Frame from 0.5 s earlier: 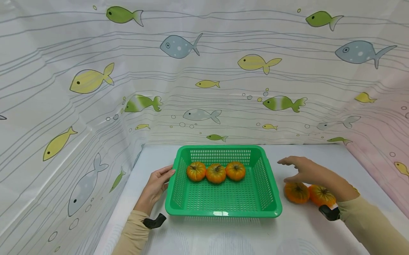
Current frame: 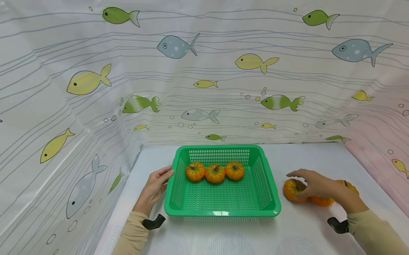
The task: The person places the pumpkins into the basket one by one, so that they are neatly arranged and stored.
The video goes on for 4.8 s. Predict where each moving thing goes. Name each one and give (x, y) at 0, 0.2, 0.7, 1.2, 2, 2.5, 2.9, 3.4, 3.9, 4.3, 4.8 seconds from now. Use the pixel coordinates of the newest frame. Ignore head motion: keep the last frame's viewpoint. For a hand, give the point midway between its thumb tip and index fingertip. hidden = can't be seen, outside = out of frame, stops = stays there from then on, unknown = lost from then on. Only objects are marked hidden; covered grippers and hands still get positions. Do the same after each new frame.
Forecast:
small orange pumpkin: (295, 191) (295, 190) (294, 190) (294, 188) (293, 173) (285, 165) (272, 163) (257, 166) (243, 170) (232, 173) (220, 179)
right hand: (288, 189) (289, 191) (289, 191) (289, 189) (287, 174) (279, 166) (266, 165) (251, 168) (237, 172) (227, 175) (213, 182)

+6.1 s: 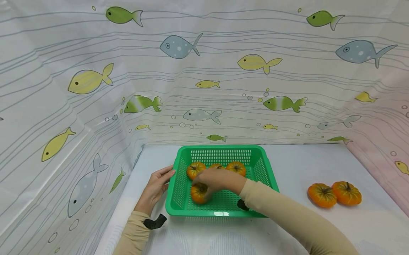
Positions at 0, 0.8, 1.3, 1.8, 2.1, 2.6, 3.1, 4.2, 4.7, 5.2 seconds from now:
right hand: (194, 194) (192, 191) (197, 178) (209, 170) (218, 170) (232, 170) (249, 171) (294, 182) (313, 190) (316, 194)

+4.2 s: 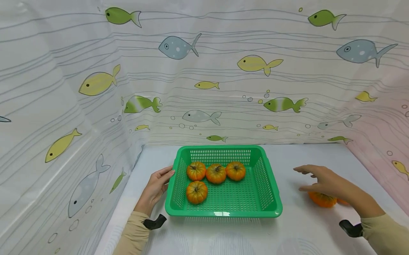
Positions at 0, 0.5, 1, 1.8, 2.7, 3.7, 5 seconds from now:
small orange pumpkin: (323, 197) (323, 197) (322, 195) (316, 191) (302, 178) (277, 167) (242, 174)
right hand: (293, 182) (313, 190) (316, 194) (311, 191) (299, 177) (272, 167) (236, 177)

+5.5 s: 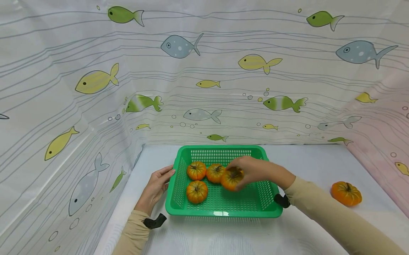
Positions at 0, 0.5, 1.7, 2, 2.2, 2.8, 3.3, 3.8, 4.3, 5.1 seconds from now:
small orange pumpkin: (232, 179) (224, 185) (218, 191) stops
right hand: (227, 181) (218, 186) (213, 193) (213, 193) (213, 193) (213, 194) (215, 188) (223, 180) (229, 176) (254, 172)

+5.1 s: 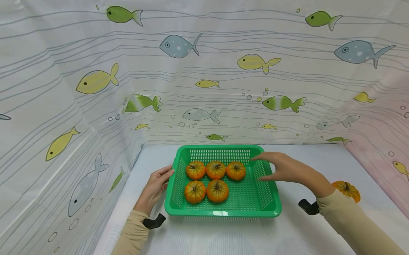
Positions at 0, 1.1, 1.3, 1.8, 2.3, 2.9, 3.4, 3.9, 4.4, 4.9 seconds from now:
small orange pumpkin: (346, 191) (346, 191) (346, 191) (346, 191) (346, 191) (345, 193) (343, 192) (333, 191) (321, 185) (309, 179)
right hand: (253, 172) (299, 177) (307, 178) (321, 182) (334, 182) (340, 186) (338, 187) (328, 186) (313, 184) (301, 178)

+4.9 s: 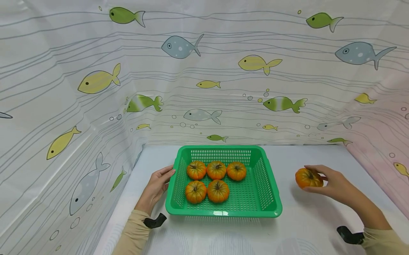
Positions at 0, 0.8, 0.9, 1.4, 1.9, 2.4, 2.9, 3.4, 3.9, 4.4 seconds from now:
small orange pumpkin: (309, 179) (288, 170) (286, 170) (270, 170) (257, 173) (245, 178) (241, 184) (238, 188) (237, 189) hidden
right hand: (301, 179) (281, 171) (278, 171) (263, 172) (250, 176) (239, 182) (236, 188) (235, 192) (233, 194) unknown

